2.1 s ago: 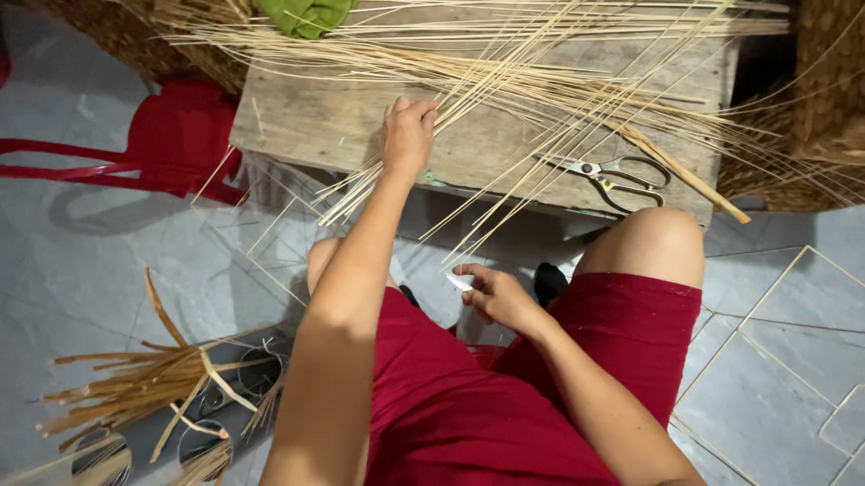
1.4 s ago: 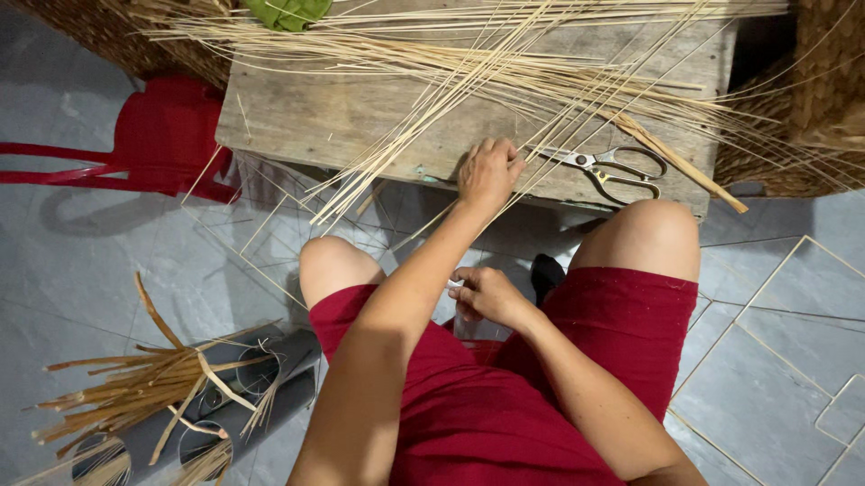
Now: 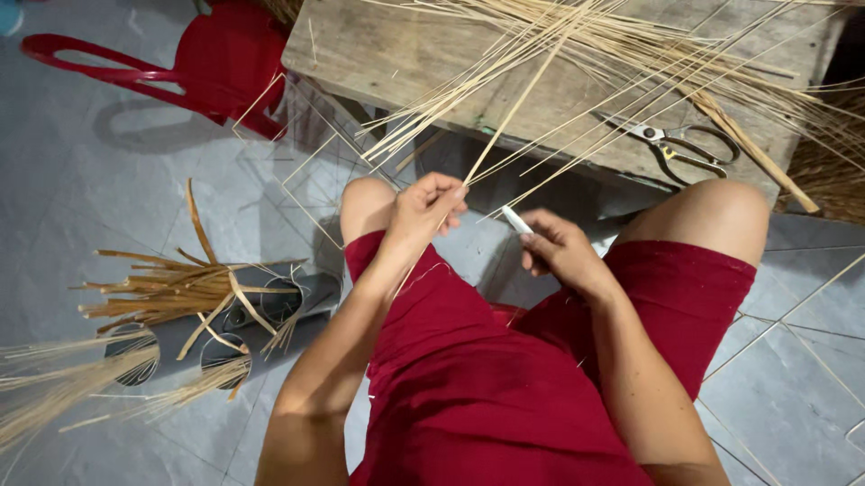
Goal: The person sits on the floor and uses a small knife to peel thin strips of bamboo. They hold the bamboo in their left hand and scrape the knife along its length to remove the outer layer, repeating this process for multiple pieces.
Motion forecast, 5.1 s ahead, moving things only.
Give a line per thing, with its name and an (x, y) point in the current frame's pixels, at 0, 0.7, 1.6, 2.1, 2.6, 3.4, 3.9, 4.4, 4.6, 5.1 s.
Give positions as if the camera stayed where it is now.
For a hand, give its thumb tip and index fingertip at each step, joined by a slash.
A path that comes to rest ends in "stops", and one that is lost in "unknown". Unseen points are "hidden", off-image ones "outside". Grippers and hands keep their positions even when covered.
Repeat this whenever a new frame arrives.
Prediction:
small knife with dark handle: (524, 231) (531, 259) (553, 242) (536, 256) (551, 246) (560, 242) (579, 236) (597, 228) (606, 229) (638, 219)
thin bamboo strip: (497, 135) (554, 170) (547, 186) (552, 186) (546, 203) (514, 227) (468, 261) (423, 283) (407, 290) (326, 284)
left hand: (460, 191)/(463, 190) (460, 266)/(463, 260) (435, 282)/(443, 282) (460, 266)/(468, 267) (432, 290)/(439, 289) (434, 292)/(440, 290) (406, 301)/(414, 299) (360, 319)/(369, 316) (341, 328)/(350, 321) (296, 311)/(302, 307)
right hand: (522, 237)/(513, 226) (515, 243)/(502, 221) (543, 222)/(533, 199) (519, 236)/(506, 220) (537, 229)/(524, 215) (546, 223)/(534, 208) (569, 213)/(557, 195) (590, 203)/(579, 187) (597, 199)/(585, 184) (643, 182)/(638, 162)

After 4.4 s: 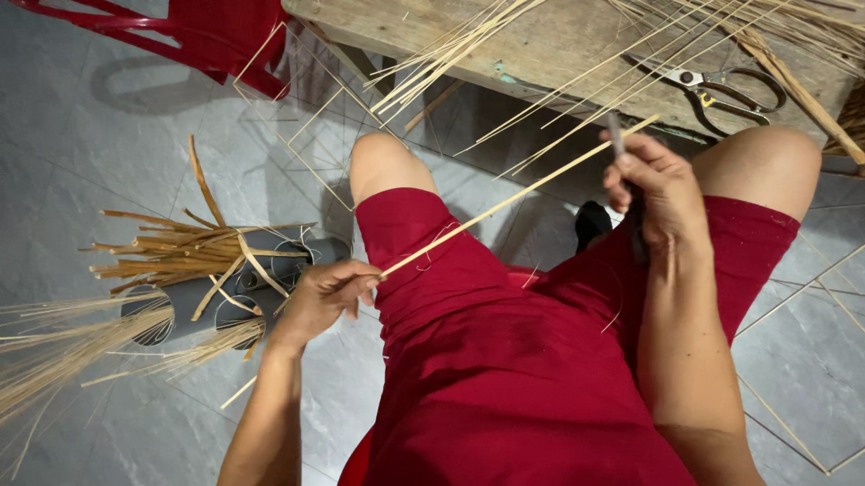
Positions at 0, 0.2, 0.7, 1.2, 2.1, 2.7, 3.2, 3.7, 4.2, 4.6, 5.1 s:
small knife with dark handle: (627, 184) (637, 184) (673, 173) (559, 228) (583, 204) (652, 180) (576, 220) (563, 218) (567, 218) (591, 201) (615, 195)
thin bamboo strip: (438, 243) (421, 251) (336, 245) (357, 245) (521, 190) (452, 222) (448, 185) (526, 181) (525, 183) (494, 211) (436, 247)
left hand: (372, 281)/(381, 278) (352, 290)/(362, 283) (306, 273)/(312, 269) (352, 249)/(361, 242) (437, 251)/(444, 245) (362, 274)/(368, 269) (396, 252)/(398, 245) (449, 248)/(450, 245) (447, 251)/(454, 252) (428, 255)/(436, 264) (377, 280)/(382, 286)
right hand: (622, 155)/(610, 137) (629, 151)/(617, 135) (683, 131)/(678, 108) (546, 221)/(523, 193) (570, 181)/(558, 157) (656, 140)/(653, 115) (561, 198)/(542, 181) (547, 197)/(534, 175) (549, 195)/(538, 172) (581, 173)/(566, 151) (609, 164)/(596, 139)

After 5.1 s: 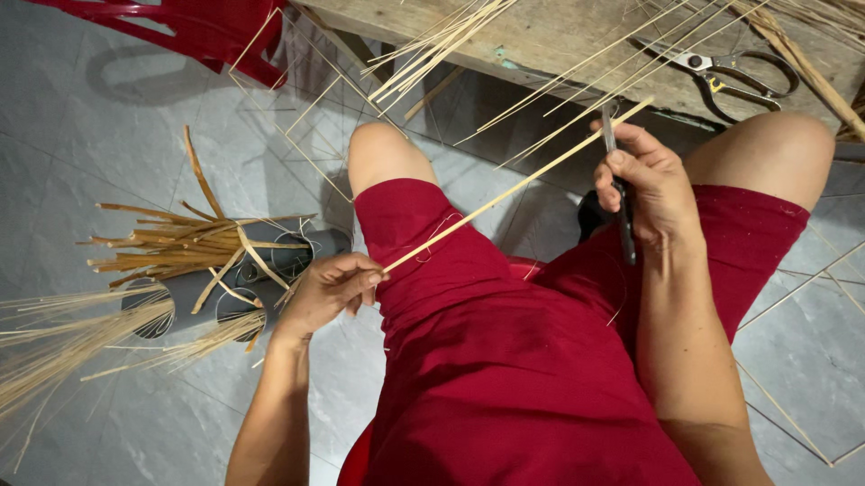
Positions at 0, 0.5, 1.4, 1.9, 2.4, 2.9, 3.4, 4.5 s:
small knife with dark handle: (619, 185) (661, 170) (578, 208) (603, 194) (631, 182) (607, 194) (592, 203) (621, 186)
thin bamboo strip: (437, 239) (362, 237) (491, 207) (472, 222) (444, 235) (402, 236) (458, 214) (447, 236)
left hand: (376, 272)/(382, 279) (338, 261)/(345, 262) (470, 219)/(480, 215) (457, 226)/(467, 226) (416, 253)/(426, 250) (392, 241)/(401, 239) (448, 218)/(458, 216) (420, 253)/(430, 250)
right hand: (613, 153)/(601, 128) (665, 127)/(681, 77) (560, 187)/(541, 162) (588, 167)/(571, 145) (624, 148)/(611, 126) (595, 172)/(575, 143) (579, 182)/(560, 140) (612, 155)/(599, 134)

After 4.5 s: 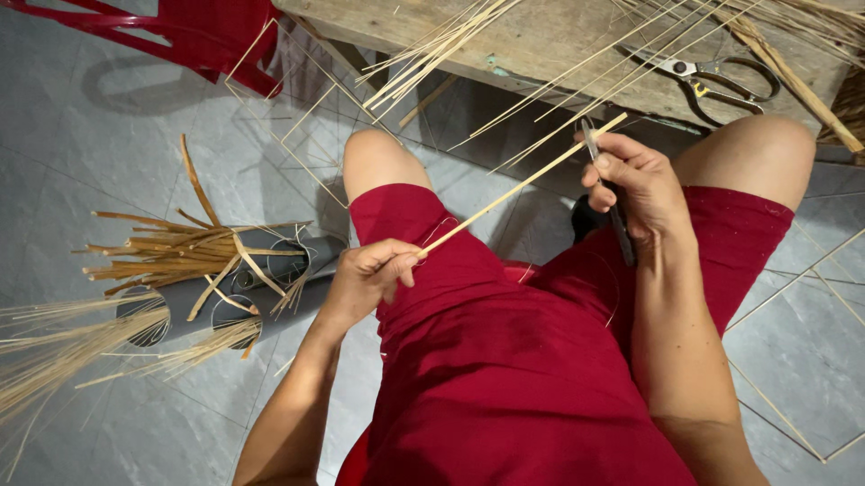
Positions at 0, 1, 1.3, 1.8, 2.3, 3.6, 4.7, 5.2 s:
small knife with dark handle: (608, 190) (596, 198) (592, 197) (592, 204) (585, 206) (587, 187) (585, 190) (579, 190)
thin bamboo strip: (439, 242) (415, 233) (426, 232) (263, 106) (420, 106) (560, 149) (562, 152) (546, 162)
left hand: (413, 258)/(423, 255) (409, 233)/(419, 232) (419, 233)/(430, 232) (246, 92)/(245, 79) (450, 106)/(449, 96) (513, 188)/(520, 183) (455, 232)/(465, 225) (468, 223)/(480, 223)
right hand: (599, 160)/(586, 140) (588, 177)/(573, 148) (579, 172)/(564, 143) (578, 171)/(563, 162) (578, 181)/(559, 148) (581, 173)/(566, 141) (572, 168)/(559, 150) (569, 168)/(555, 154)

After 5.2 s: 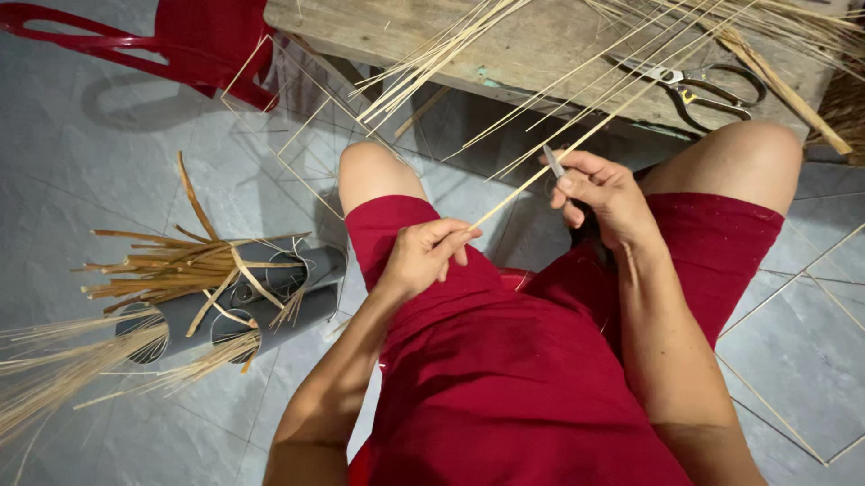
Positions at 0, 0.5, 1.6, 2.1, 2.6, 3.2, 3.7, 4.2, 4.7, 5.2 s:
small knife with dark handle: (573, 200) (595, 194) (605, 192) (601, 163) (564, 188) (521, 216) (531, 213) (536, 212) (551, 207) (555, 204)
thin bamboo strip: (541, 173) (496, 211) (431, 255) (419, 271) (373, 274) (437, 215) (496, 209) (507, 195) (511, 197) (503, 209)
left hand: (465, 233)/(476, 233) (431, 256)/(443, 255) (408, 270)/(421, 270) (393, 285)/(410, 281) (380, 272)/(392, 270) (432, 224)/(434, 215) (485, 220)/(489, 218) (474, 229)/(482, 224) (460, 252)/(469, 245) (476, 236)/(485, 232)
right hand: (563, 178)/(549, 165) (584, 167)/(571, 152) (595, 158)/(582, 145) (599, 165)/(590, 154) (617, 176)/(614, 171) (521, 225)/(515, 197) (526, 206)/(516, 183) (525, 198)/(512, 187) (540, 190)/(528, 177) (545, 187)/(533, 175)

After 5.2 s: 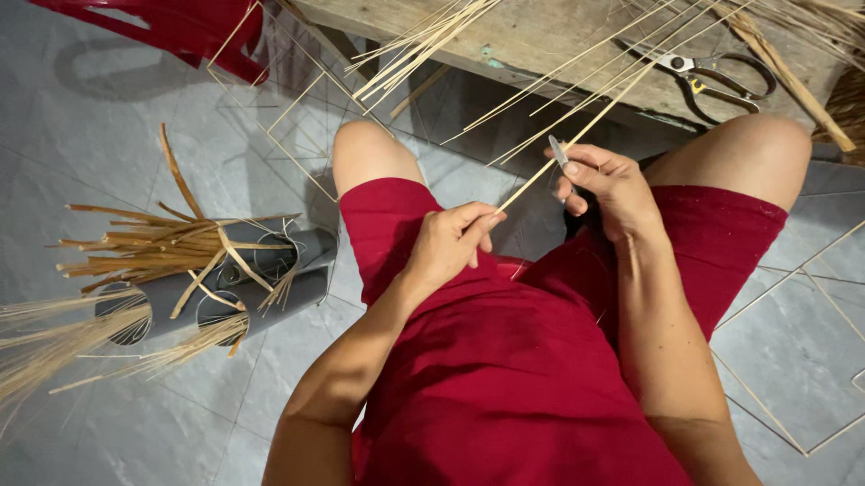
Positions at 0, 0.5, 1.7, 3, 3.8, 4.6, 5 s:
small knife with dark handle: (576, 186) (595, 179) (576, 196) (601, 184) (581, 204) (589, 169) (559, 164)
thin bamboo strip: (520, 190) (438, 250) (463, 223) (422, 269) (459, 245) outside outside
left hand: (493, 218)/(501, 214) (450, 244)/(460, 243) (463, 228)/(471, 224) (438, 261)/(447, 257) (473, 237)/(481, 232) outside outside
right hand: (567, 168)/(553, 156) (589, 157)/(574, 144) (567, 183)/(549, 154) (592, 161)/(580, 147) (570, 183)/(551, 158) (583, 152)/(572, 144) (556, 161)/(543, 162)

